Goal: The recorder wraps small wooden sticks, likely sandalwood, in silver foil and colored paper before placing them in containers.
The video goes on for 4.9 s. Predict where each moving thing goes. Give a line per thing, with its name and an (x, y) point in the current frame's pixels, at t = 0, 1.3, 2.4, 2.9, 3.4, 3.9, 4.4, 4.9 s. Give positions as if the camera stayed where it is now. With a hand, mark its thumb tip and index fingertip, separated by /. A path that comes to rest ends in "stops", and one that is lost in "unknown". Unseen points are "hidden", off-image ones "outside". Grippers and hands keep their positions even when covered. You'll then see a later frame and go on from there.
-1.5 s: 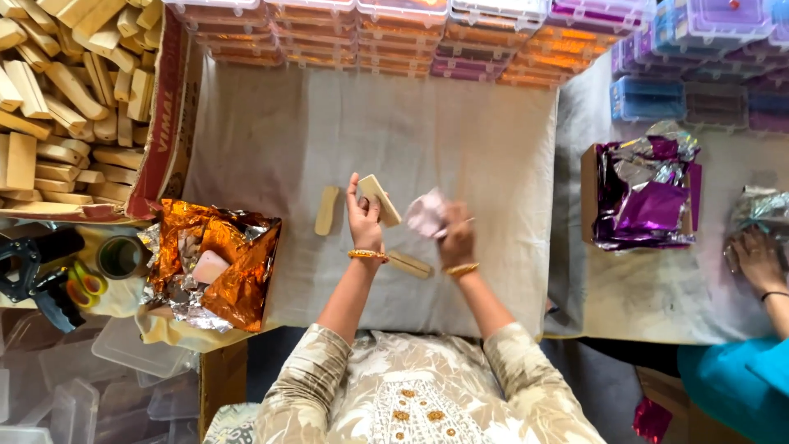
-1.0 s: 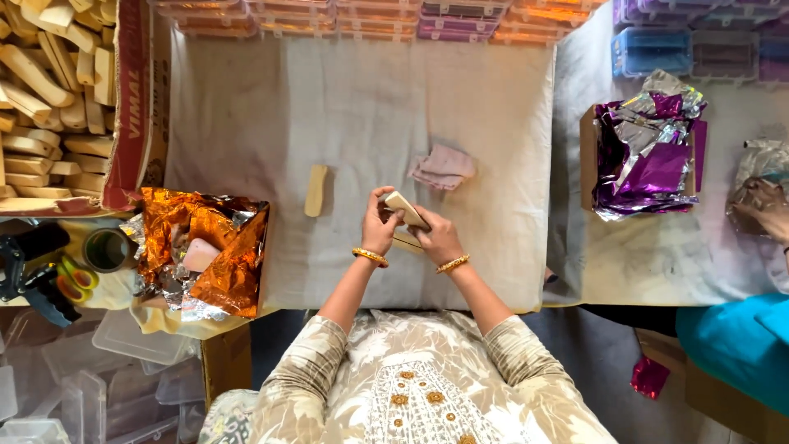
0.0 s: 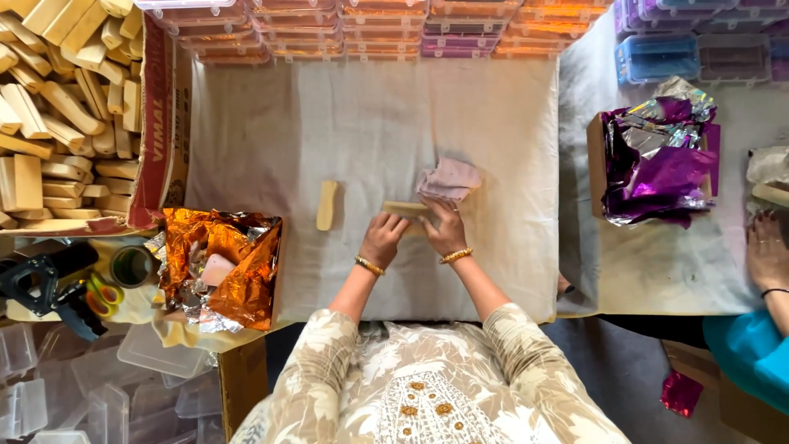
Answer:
stack of wooden sticks: (407, 210) (401, 205) (397, 202) (396, 201) (397, 201) (397, 196) (395, 189) (395, 186)
left hand: (398, 233)/(408, 223) (384, 212)/(384, 194) (383, 210)/(380, 188) (382, 210)/(381, 191) (383, 205)/(382, 191) (381, 201)/(382, 187) (383, 195)/(384, 183) (383, 192)/(383, 180)
right hand: (423, 220)/(422, 199) (415, 219)/(417, 195) (410, 214)/(413, 191) (410, 214)/(412, 189) (410, 211)/(410, 190) (412, 203)/(409, 188) (411, 194)/(405, 178) (410, 191)/(403, 176)

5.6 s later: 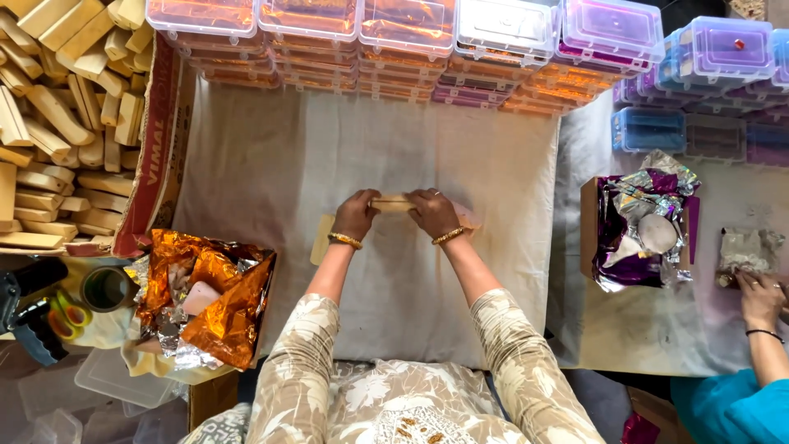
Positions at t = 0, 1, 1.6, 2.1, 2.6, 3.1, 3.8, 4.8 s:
pink cloth: (466, 218) (466, 218) (432, 244) (431, 243) (451, 237) stops
left hand: (378, 211)/(378, 194) (373, 209)/(365, 185) outside outside outside (420, 425)/(413, 414) (381, 337)/(384, 323) (390, 331)/(395, 313)
right hand: (411, 209)/(405, 194) (433, 215)/(436, 186) (435, 252)/(433, 225) (437, 256)/(440, 226) (428, 279)/(433, 250) (437, 282)/(443, 261) (571, 262)/(592, 253) (584, 234)/(634, 232)

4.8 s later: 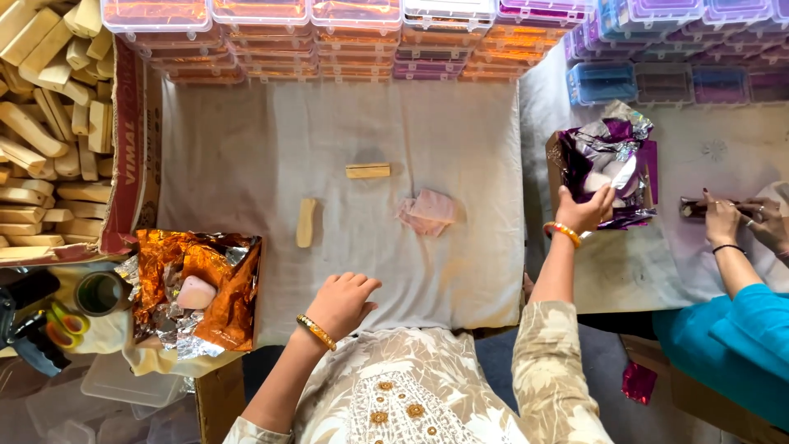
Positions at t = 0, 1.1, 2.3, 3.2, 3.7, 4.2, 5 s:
stack of wooden sticks: (369, 170) (369, 170) (369, 170) (369, 170) (361, 168) (385, 202) (375, 233)
silver and purple foil sheet: (620, 170) (365, 217) (355, 224) (362, 216) (364, 219) (379, 197) (374, 196)
left hand: (374, 305)/(377, 287) (355, 248)/(333, 224) (354, 250)/(356, 249) (367, 259)/(377, 233) (363, 255)/(377, 232) (374, 234)/(380, 211) (370, 251)/(371, 218)
right hand: (558, 190)/(606, 182) (411, 221)/(412, 211) (386, 231)/(404, 201) (388, 188)/(382, 167) (371, 172)/(362, 156) (390, 214)/(392, 195) (379, 241)/(378, 220)

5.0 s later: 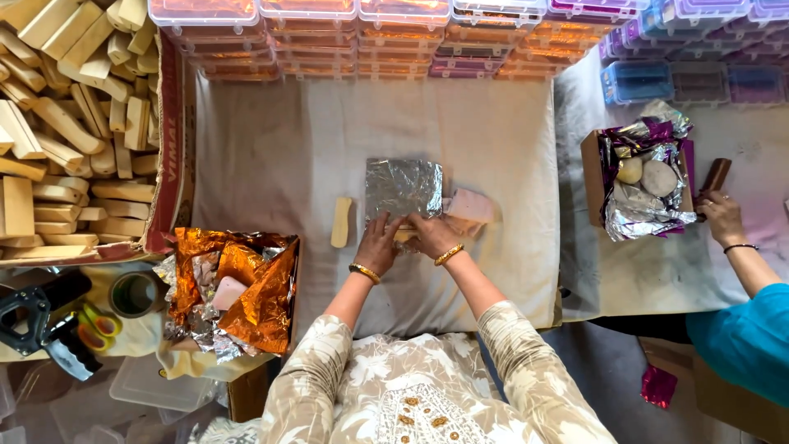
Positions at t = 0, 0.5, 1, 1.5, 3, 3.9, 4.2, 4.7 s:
left hand: (399, 251)/(402, 217) (388, 246)/(392, 238) (384, 246)/(387, 239) (385, 240)/(390, 231) (384, 223)/(382, 218) (379, 220)/(385, 210) (393, 236)/(399, 220) (384, 233)/(392, 213)
right hand: (409, 240)/(408, 220) (409, 241)/(410, 225) (407, 229)/(405, 215) (404, 232)/(403, 218) (421, 222)/(426, 221) (410, 233)/(405, 219) (411, 232)/(405, 216) (411, 231)/(408, 213)

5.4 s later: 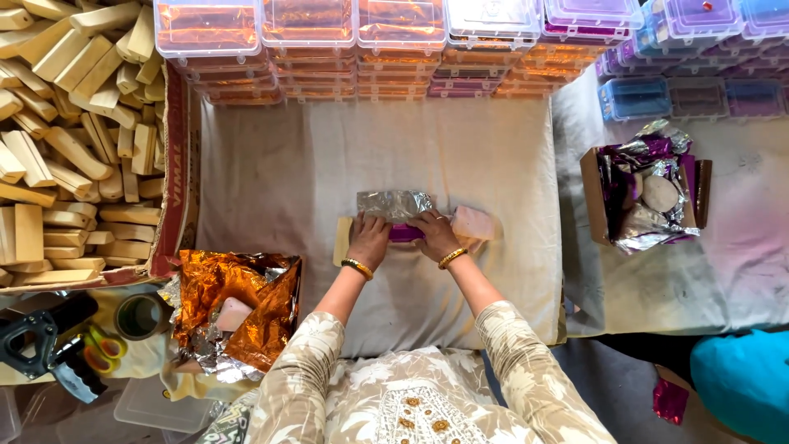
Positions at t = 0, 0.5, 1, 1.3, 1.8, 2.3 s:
silver and purple foil sheet: (397, 215) (392, 214) (395, 226) (392, 227) (398, 231) (398, 231)
right hand: (415, 243)/(408, 222) (405, 212)/(415, 176) (408, 229)/(409, 223) (413, 233)/(410, 231) stops

